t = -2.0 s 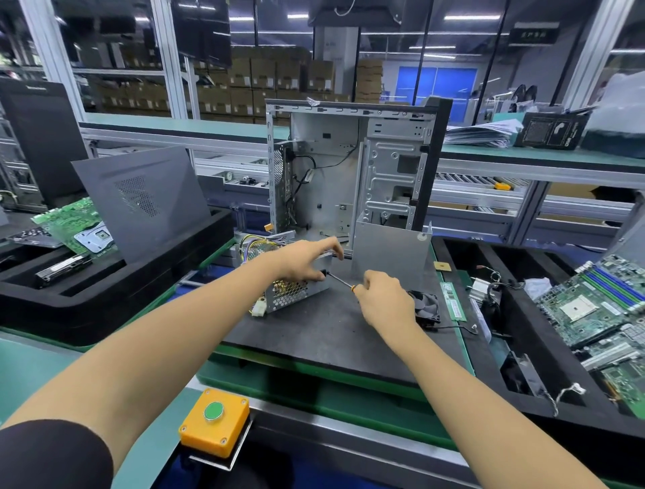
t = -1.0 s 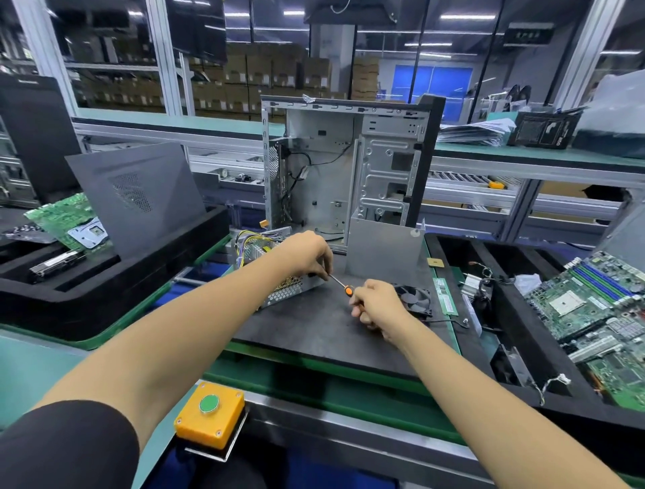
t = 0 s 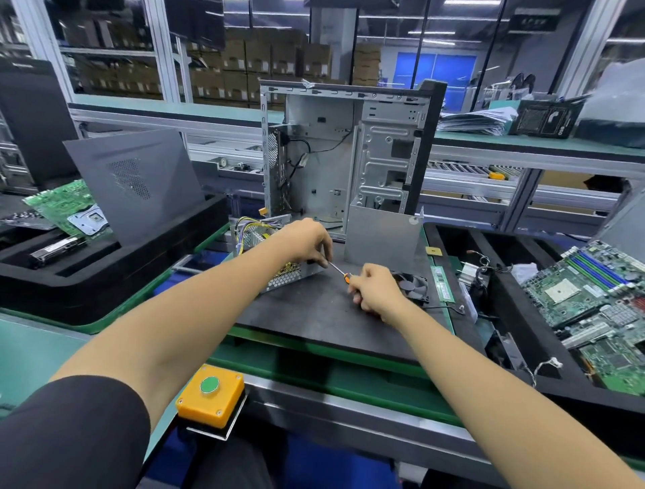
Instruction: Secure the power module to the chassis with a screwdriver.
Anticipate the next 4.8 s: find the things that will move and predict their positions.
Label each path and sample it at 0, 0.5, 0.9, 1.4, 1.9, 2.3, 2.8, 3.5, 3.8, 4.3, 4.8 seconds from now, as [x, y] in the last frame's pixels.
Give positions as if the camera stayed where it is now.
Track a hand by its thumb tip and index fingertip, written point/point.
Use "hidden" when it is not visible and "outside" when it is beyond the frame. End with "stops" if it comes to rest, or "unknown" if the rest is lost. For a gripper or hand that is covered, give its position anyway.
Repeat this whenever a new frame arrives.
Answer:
left hand: [325, 268]/[327, 263] [327, 269]/[328, 262] [326, 264]/[328, 259] [326, 265]/[328, 260] [326, 265]/[327, 261] [326, 266]/[326, 261] [326, 266]/[328, 260] [327, 265]/[329, 261] [328, 267]/[328, 262] [321, 270]/[330, 254] [318, 267]/[329, 249]
right hand: [353, 279]/[359, 282] [363, 280]/[366, 274] [366, 292]/[363, 275] [363, 286]/[369, 269] [356, 286]/[365, 272] [352, 273]/[358, 278] [351, 278]/[358, 283] [360, 283]/[370, 271] [357, 284]/[363, 286] [361, 273]/[370, 271] [357, 272]/[365, 270]

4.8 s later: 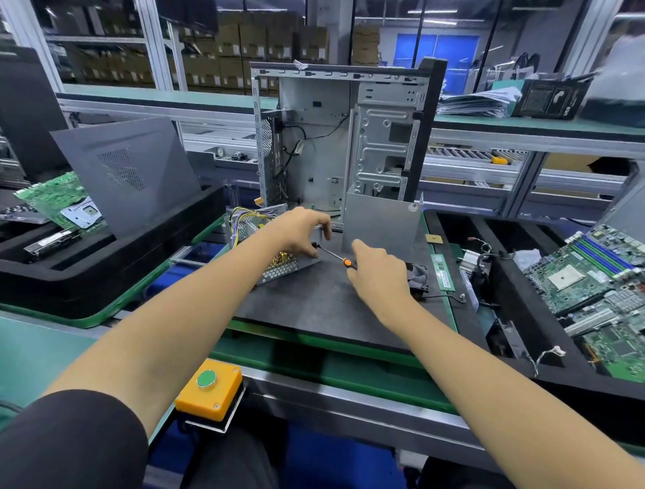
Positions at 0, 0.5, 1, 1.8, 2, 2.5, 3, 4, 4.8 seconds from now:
orange and black screwdriver: [348, 262] [346, 266] [345, 267] [383, 236] [383, 233] [391, 240] [390, 243] stops
left hand: [315, 257]/[326, 239] [317, 258]/[327, 236] [316, 257]/[328, 240] [345, 260]/[347, 246] [369, 269]/[367, 259] [353, 241]/[348, 239] [337, 235]/[341, 232] [340, 234]/[344, 235] [342, 233]/[344, 231]
right hand: [355, 262]/[363, 259] [352, 265]/[357, 262] [355, 271]/[352, 276] [389, 241]/[399, 238] [392, 237]/[400, 237] [403, 245]/[407, 242] [405, 248]/[405, 245] stops

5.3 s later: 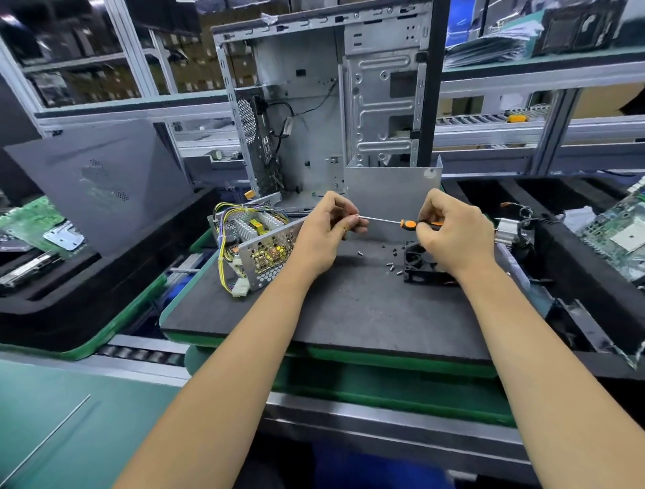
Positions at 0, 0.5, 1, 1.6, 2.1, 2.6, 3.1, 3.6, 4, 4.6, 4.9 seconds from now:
orange and black screwdriver: [408, 224] [401, 228] [371, 242] [356, 252] [354, 252] [356, 251] [353, 251] [351, 253] [350, 252] [344, 259] [340, 264]
small metal screw: [359, 217] [346, 224] [318, 239] [308, 248] [305, 249] [306, 246] [304, 246] [304, 245] [305, 246] hidden hidden
left hand: [352, 218]/[352, 213] [288, 178]/[281, 171] [306, 224]/[296, 236] [306, 223]/[292, 240] [307, 222]/[293, 240] [304, 223]/[292, 240] [304, 223]/[290, 238] [304, 229]/[293, 240] [304, 244]/[299, 234] [298, 245]/[297, 234] [297, 245]/[296, 236]
right hand: [422, 226]/[427, 218] [416, 228]/[421, 222] [387, 245]/[389, 235] [372, 249]/[377, 244] [370, 252]/[374, 245] [370, 251]/[374, 244] [367, 251]/[372, 244] [360, 256]/[368, 245] [360, 256]/[368, 246] [350, 260]/[361, 253] [347, 260]/[363, 264]

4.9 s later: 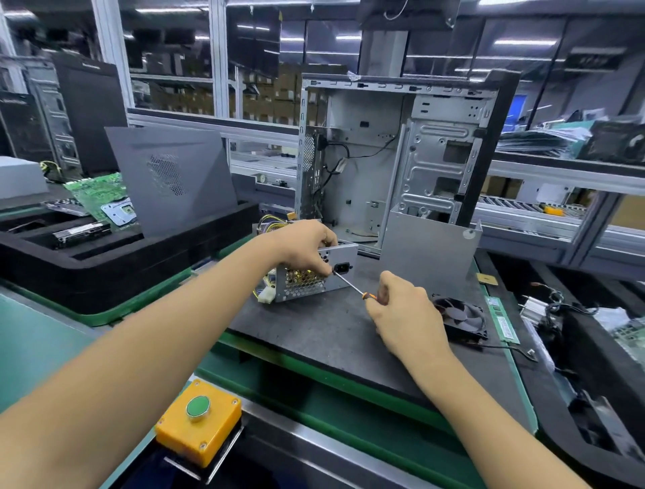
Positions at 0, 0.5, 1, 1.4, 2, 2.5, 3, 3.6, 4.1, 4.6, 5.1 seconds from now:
orange and black screwdriver: [367, 296] [366, 301] [359, 297] [348, 298] [355, 297] [357, 300] [360, 298] [366, 292] stops
open metal power supply module: [306, 264] [307, 264] [302, 267] [301, 265] [299, 263] [294, 257] stops
left hand: [329, 270]/[330, 261] [328, 271]/[329, 261] [329, 280]/[343, 263] [332, 281]/[338, 277] [330, 285]/[336, 271] [333, 282]/[337, 271] stops
right hand: [374, 295]/[389, 301] [370, 301]/[383, 299] [362, 298]/[371, 284] [349, 294]/[363, 301] [364, 297]/[372, 311] [361, 305]/[378, 290] [368, 298]/[374, 310] [373, 312]/[387, 302] [360, 300]/[375, 304] [371, 294]/[374, 307] [375, 295]/[379, 308]

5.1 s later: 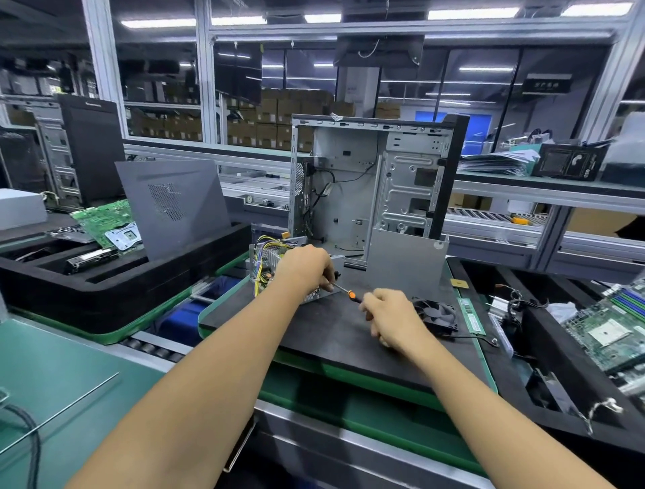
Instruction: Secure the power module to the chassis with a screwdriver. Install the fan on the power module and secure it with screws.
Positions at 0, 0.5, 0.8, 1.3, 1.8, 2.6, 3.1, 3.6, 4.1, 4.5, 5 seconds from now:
orange and black screwdriver: [353, 295] [352, 292] [349, 295] [352, 292] [350, 295] [356, 297] [357, 302] [369, 296] [407, 280] [414, 289] [409, 212]
open metal power supply module: [292, 271] [293, 273] [292, 272] [292, 271] [293, 272] [293, 272] [295, 272] [296, 275] [315, 284] [331, 297] [335, 297]
black cooling fan: [433, 315] [433, 315] [433, 315] [433, 315] [433, 315] [433, 315] [433, 315] [433, 315] [433, 315] [429, 314] [416, 238]
left hand: [332, 290]/[330, 280] [330, 289]/[330, 280] [330, 289]/[330, 280] [331, 288]/[330, 280] [331, 289]/[331, 280] [329, 289]/[331, 281] [322, 287]/[338, 283] [323, 287]/[339, 275] [323, 303]/[336, 271] [336, 318]/[356, 286] [368, 263]/[363, 245]
right hand: [364, 300]/[368, 310] [361, 299]/[374, 299] [361, 308]/[365, 298] [368, 306]/[367, 295] [373, 314]/[372, 305] [369, 306]/[376, 310] [362, 302]/[372, 301] [375, 297]/[387, 296] [420, 285]/[422, 297] [417, 328]/[430, 307] [407, 250]/[414, 245]

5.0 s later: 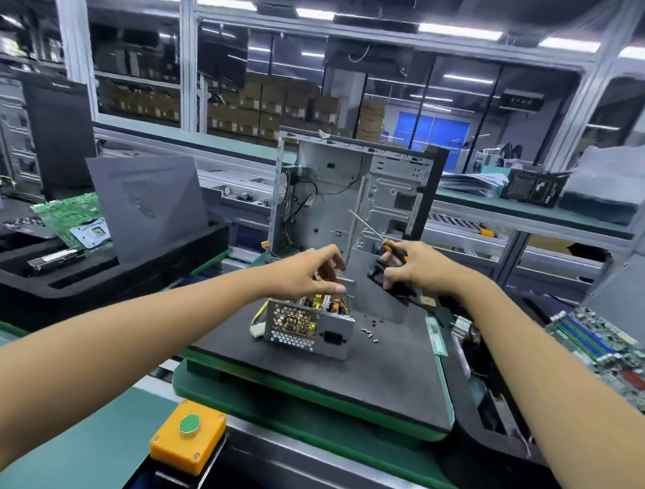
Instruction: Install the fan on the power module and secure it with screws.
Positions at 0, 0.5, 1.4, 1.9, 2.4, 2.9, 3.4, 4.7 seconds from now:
orange and black screwdriver: [388, 244] [348, 210] [381, 306] [401, 321] [373, 320] stops
black cooling fan: [393, 276] [313, 238] [301, 269] [311, 276] [314, 275] [312, 289] [307, 301] [301, 318]
left hand: [346, 290]/[342, 270] [316, 239]/[316, 237] [301, 259]/[305, 258] [309, 259]/[312, 259] [311, 259]/[313, 258] [310, 275]/[313, 271] [301, 287]/[310, 281] [299, 299]/[302, 302]
right hand: [384, 281]/[390, 274] [342, 234]/[348, 232] [388, 307]/[400, 310] [403, 322]/[421, 326] [370, 321]/[389, 323] [346, 301]/[347, 305] [335, 309]/[342, 323] [348, 300]/[349, 298]

